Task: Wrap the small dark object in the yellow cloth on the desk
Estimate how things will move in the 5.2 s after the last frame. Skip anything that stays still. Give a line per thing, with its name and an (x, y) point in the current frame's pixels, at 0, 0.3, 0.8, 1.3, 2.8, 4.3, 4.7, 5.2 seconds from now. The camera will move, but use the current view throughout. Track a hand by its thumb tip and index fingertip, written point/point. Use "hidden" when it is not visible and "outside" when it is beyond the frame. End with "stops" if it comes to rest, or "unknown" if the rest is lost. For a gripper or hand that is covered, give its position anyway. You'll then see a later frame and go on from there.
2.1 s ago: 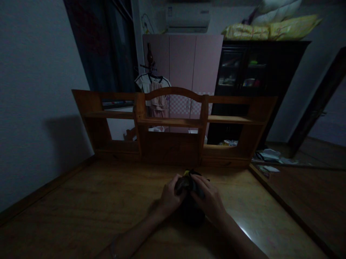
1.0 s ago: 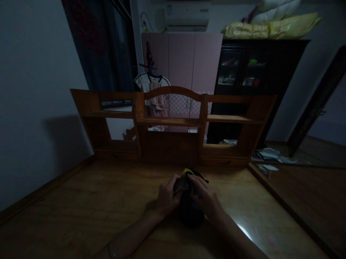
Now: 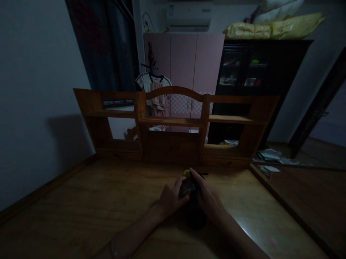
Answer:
left hand: (189, 192)/(187, 181) (190, 194)/(188, 181) (192, 200)/(190, 185) (193, 199)/(190, 184) (185, 185)/(184, 177) (191, 193)/(188, 182) (194, 195)/(188, 180) (190, 191)/(187, 181)
right hand: (200, 190)/(192, 171) (200, 192)/(193, 176) (200, 200)/(189, 180) (200, 198)/(190, 180) (193, 191)/(195, 172) (202, 191)/(192, 178) (200, 190)/(192, 178) (197, 197)/(191, 178)

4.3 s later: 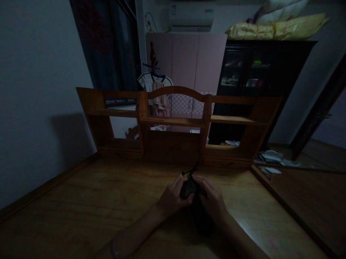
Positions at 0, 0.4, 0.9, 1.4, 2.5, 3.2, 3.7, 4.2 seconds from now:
dark sunglasses: (188, 189) (188, 188) (187, 186) (187, 187) (186, 186) (186, 185) (185, 182) (183, 182)
left hand: (192, 194)/(190, 182) (196, 195)/(189, 181) (191, 192)/(188, 181) (191, 192)/(190, 181) (187, 189)/(188, 183) (191, 187)/(192, 176) (189, 184)/(190, 175) (187, 182)/(188, 173)
right hand: (203, 192)/(194, 178) (201, 191)/(193, 178) (198, 197)/(192, 178) (198, 197)/(192, 179) (194, 193)/(190, 179) (198, 185)/(191, 176) stops

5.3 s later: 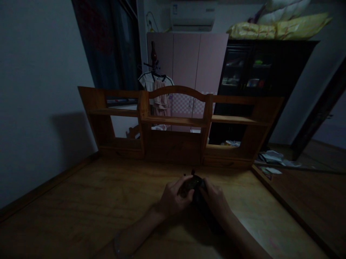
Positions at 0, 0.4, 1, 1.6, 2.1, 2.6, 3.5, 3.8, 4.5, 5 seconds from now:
dark sunglasses: (187, 187) (190, 188) (192, 187) (189, 183) (189, 180) (190, 183) (190, 184) (190, 184) (190, 185) (184, 180)
left hand: (192, 191)/(193, 178) (193, 194)/(194, 179) (195, 197)/(195, 179) (190, 189)/(190, 174) (188, 184)/(187, 172) (190, 187)/(189, 175) (191, 188)/(190, 176) (191, 189)/(190, 177) (191, 192)/(191, 175) (186, 182)/(185, 169)
right hand: (202, 187)/(199, 185) (201, 187)/(196, 179) (203, 186)/(197, 175) (203, 185)/(198, 172) (198, 187)/(195, 171) (199, 191)/(193, 172) (200, 190)/(193, 174) (200, 189)/(195, 176) (200, 187)/(197, 175) (198, 183)/(195, 171)

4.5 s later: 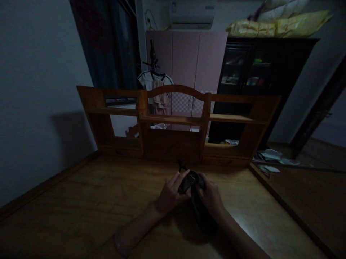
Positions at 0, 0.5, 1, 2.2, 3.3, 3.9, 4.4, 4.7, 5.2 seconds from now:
left hand: (189, 189)/(189, 173) (184, 180)/(183, 167) (192, 189)/(189, 173) (191, 192)/(190, 173) (191, 198)/(191, 174) (193, 196)/(193, 175) (189, 194)/(188, 178) (191, 195)/(189, 180) (196, 197)/(188, 182)
right hand: (198, 185)/(195, 173) (196, 181)/(193, 169) (200, 181)/(196, 170) (201, 182)/(195, 169) (202, 183)/(195, 170) (202, 185)/(197, 171) (202, 183)/(193, 170) (203, 184)/(196, 171) (206, 184)/(198, 175)

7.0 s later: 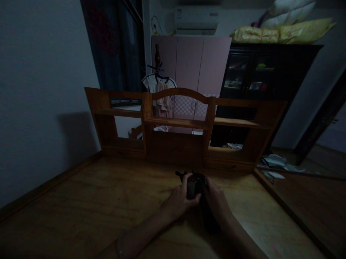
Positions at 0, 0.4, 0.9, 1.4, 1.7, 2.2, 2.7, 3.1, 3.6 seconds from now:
dark sunglasses: (194, 186) (187, 180) (189, 180) (192, 188) (194, 190) (194, 188) (193, 184) (193, 185) (196, 188)
yellow cloth: hidden hidden hidden (181, 178) (186, 174) stops
left hand: (201, 196)/(194, 176) (190, 180)/(188, 172) (189, 180)/(189, 170) (199, 201)/(196, 177) (201, 210)/(197, 177) (193, 201)/(200, 177) (193, 194)/(193, 175) (197, 197)/(193, 174) (197, 197)/(198, 178)
right hand: (205, 186)/(200, 181) (201, 182)/(199, 183) (200, 180)/(196, 183) (197, 191)/(195, 189) (201, 189)/(197, 184) (202, 187)/(199, 183) (200, 190)/(196, 177) stops

